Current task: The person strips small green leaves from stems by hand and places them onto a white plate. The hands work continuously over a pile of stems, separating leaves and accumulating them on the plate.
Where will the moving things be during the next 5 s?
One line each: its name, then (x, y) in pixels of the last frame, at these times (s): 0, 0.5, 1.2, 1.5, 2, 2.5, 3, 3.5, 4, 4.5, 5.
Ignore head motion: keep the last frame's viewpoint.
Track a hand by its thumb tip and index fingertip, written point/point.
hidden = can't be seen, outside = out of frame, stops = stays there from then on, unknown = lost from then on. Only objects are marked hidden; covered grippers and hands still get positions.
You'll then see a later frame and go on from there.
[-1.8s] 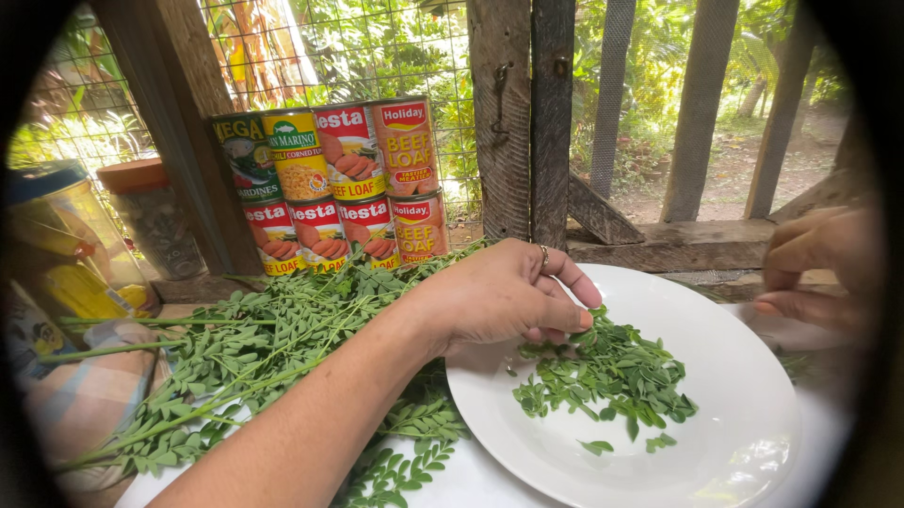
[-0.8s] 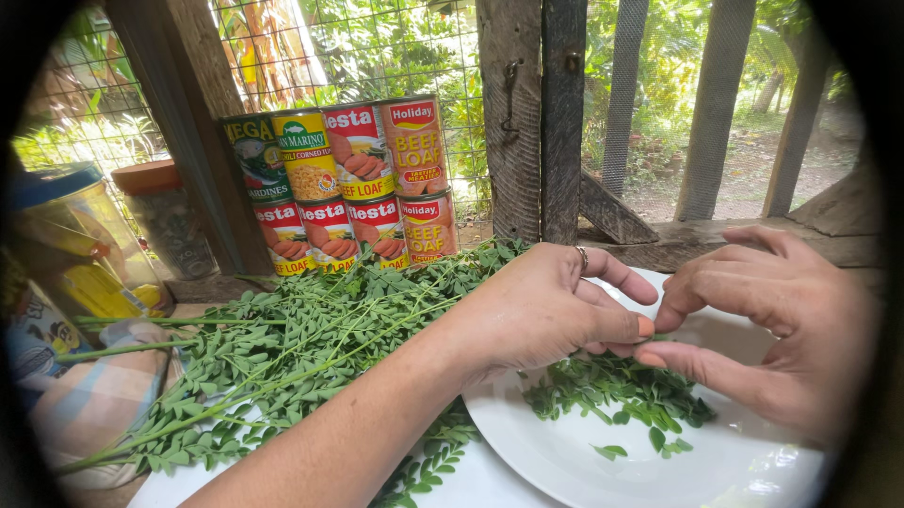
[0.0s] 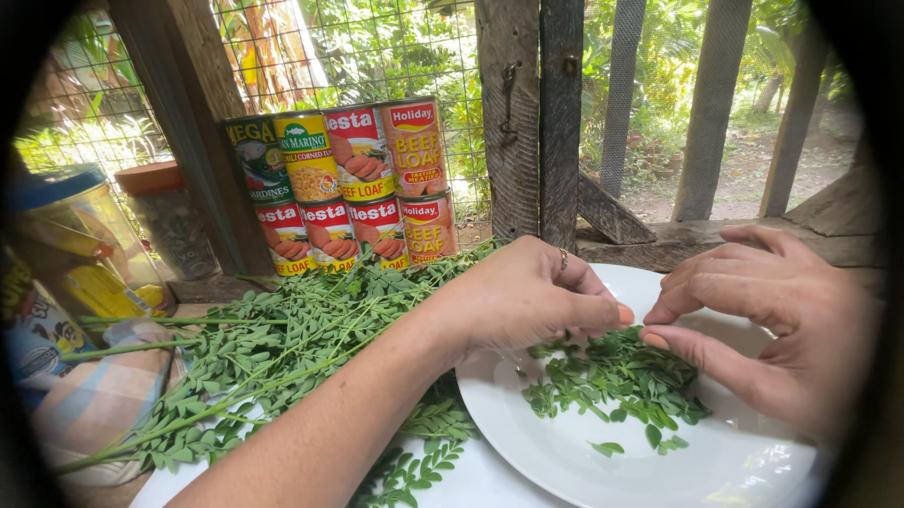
small green leaf sprig: (631, 332) (639, 329) (640, 339) (607, 313) hidden hidden hidden hidden hidden hidden hidden
small green leaf sprig: hidden hidden hidden hidden hidden (599, 324) (639, 321) (639, 299) hidden hidden hidden
small green leaf sprig: hidden hidden hidden hidden hidden hidden hidden hidden hidden (603, 330) (630, 331)
left hand: (619, 321)/(598, 330) (631, 323)/(614, 338) (639, 330)/(624, 346) (609, 322)/(593, 342) (584, 310)/(591, 301) (588, 331)/(573, 331) (633, 318)/(618, 306) (630, 313)/(604, 308) (569, 319)/(560, 312) (589, 332)/(575, 328) (614, 339)/(599, 330)
right hand: (653, 344)/(660, 321) (652, 347)/(653, 318) (659, 347)/(659, 327) (708, 305)/(712, 288) (736, 294)/(721, 297) (660, 330)/(659, 307) (662, 337)/(640, 299) (667, 318)/(656, 294) (661, 312)/(651, 294) (654, 338)/(640, 303) (654, 340)/(654, 325)

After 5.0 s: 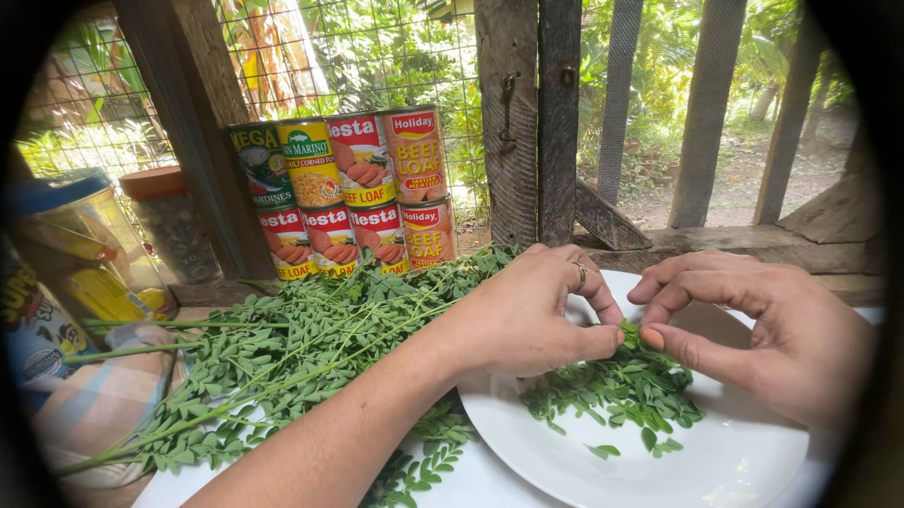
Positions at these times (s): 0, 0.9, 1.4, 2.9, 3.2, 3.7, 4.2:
small green leaf sprig: hidden hidden hidden (613, 336) (639, 328) (632, 342) (633, 340)
left hand: (615, 343)/(599, 333) (607, 348)/(611, 326) (596, 334)/(590, 325) (610, 329)/(613, 324) (651, 347)/(624, 330) (631, 352)/(612, 337) (625, 337)/(602, 340)
right hand: (654, 343)/(654, 329) (654, 339)/(653, 330) (658, 334)/(653, 319) (655, 343)/(653, 335) (660, 336)/(659, 324) (660, 347)/(643, 329) (687, 306)/(675, 294)

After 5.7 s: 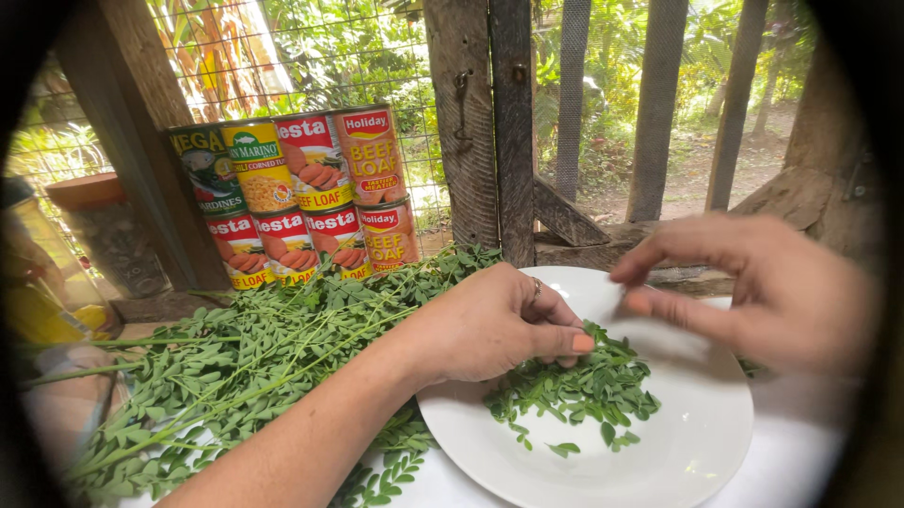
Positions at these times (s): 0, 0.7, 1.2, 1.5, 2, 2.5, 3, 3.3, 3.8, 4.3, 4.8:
left hand: (586, 350)/(578, 354) (578, 350)/(575, 349) (588, 350)/(595, 342) (586, 340)/(574, 348) (589, 351)/(588, 353) (580, 338)/(578, 350) (580, 335)/(575, 344) (579, 338)/(580, 349) (581, 340)/(579, 351) (571, 336)/(580, 312) (556, 320)/(550, 306)
right hand: (631, 315)/(616, 284) (620, 351)/(607, 325) (624, 362)/(602, 328) (620, 349)/(604, 321) (622, 363)/(595, 333) (631, 352)/(607, 334) (625, 362)/(595, 318) (624, 357)/(611, 335) (620, 352)/(603, 329) (732, 303)/(728, 295) (694, 277)/(685, 265)

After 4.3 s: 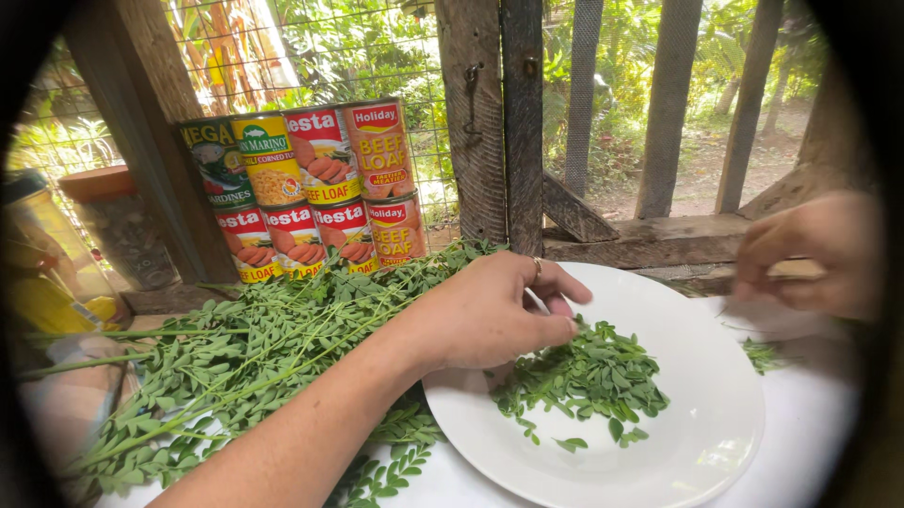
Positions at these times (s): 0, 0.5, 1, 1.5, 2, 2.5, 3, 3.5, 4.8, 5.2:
small green leaf sprig: hidden hidden hidden (597, 321) (610, 331) (614, 327) (615, 330) (612, 331) hidden hidden
left hand: (575, 331)/(585, 306) (560, 314)/(554, 300) (574, 365)/(571, 337) (582, 316)/(569, 303) (596, 339)/(603, 328) (564, 315)/(570, 306) (568, 307)/(574, 302) (577, 310)/(562, 309) (586, 327)/(569, 322) (601, 329)/(582, 327)
right hand: (738, 298)/(733, 291) (700, 272)/(691, 259) (633, 324)/(622, 306) (623, 343)/(611, 327) (631, 351)/(619, 342) (635, 349)/(630, 335) (636, 352)/(627, 339) (638, 348)/(622, 334) (643, 306)/(614, 289) (624, 335)/(614, 313)

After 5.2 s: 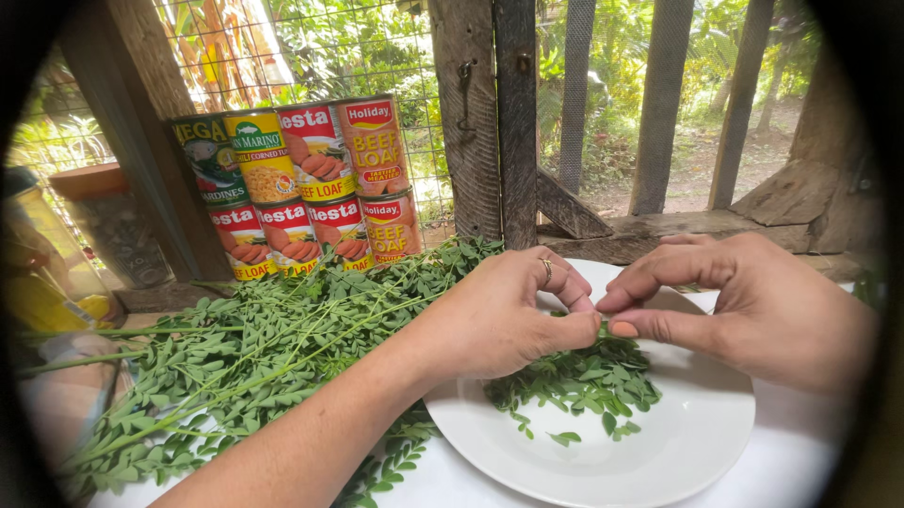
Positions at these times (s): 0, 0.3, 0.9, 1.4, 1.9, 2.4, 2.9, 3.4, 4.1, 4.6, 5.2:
left hand: (599, 328)/(579, 326) (584, 327)/(562, 328) (598, 369)/(595, 358) (581, 342)/(571, 334) (582, 345)/(574, 339) (587, 355)/(578, 344) (585, 323)/(577, 329) (605, 337)/(604, 347) (587, 341)/(573, 341) (600, 327)/(589, 344) (600, 308)/(583, 316)
right hand: (621, 334)/(611, 312) (644, 319)/(641, 307) (665, 289)/(651, 268) (632, 345)/(609, 306) (644, 324)/(628, 303) (630, 351)/(616, 335) (720, 302)/(706, 281) (621, 358)/(609, 326) (625, 308)/(611, 287) (627, 336)/(619, 318) (620, 340)/(615, 326)

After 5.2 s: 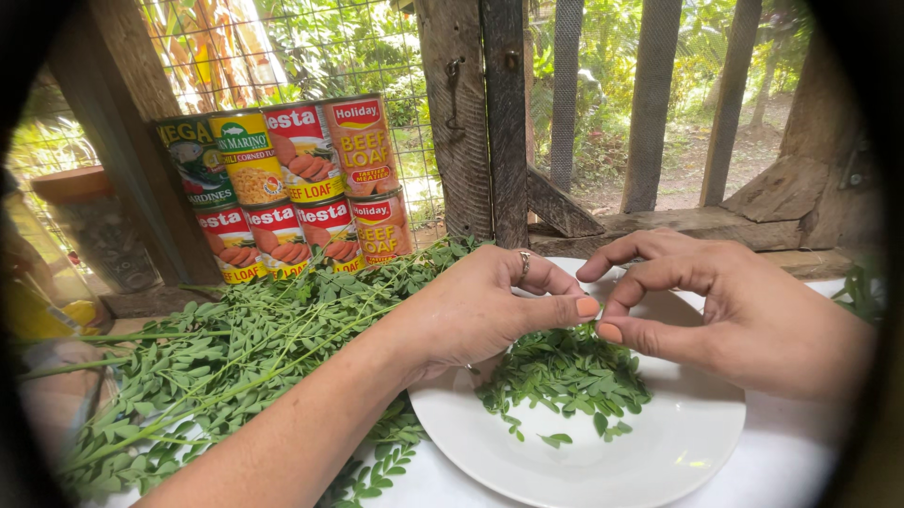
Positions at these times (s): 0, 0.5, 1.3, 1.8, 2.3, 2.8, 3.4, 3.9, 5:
left hand: (590, 306)/(574, 314) (581, 324)/(574, 324) (573, 322)/(563, 319) (582, 324)/(571, 312) (561, 314)/(550, 340) (549, 352)/(539, 345) (552, 315)/(553, 293) (534, 354)/(512, 333) (591, 335)/(586, 333)
right hand: (612, 338)/(607, 324) (616, 343)/(609, 326) (613, 350)/(596, 301) (616, 337)/(602, 316) (620, 320)/(601, 296) (611, 329)/(596, 301) (621, 340)/(599, 314) (620, 334)/(600, 313) (622, 344)/(612, 327)

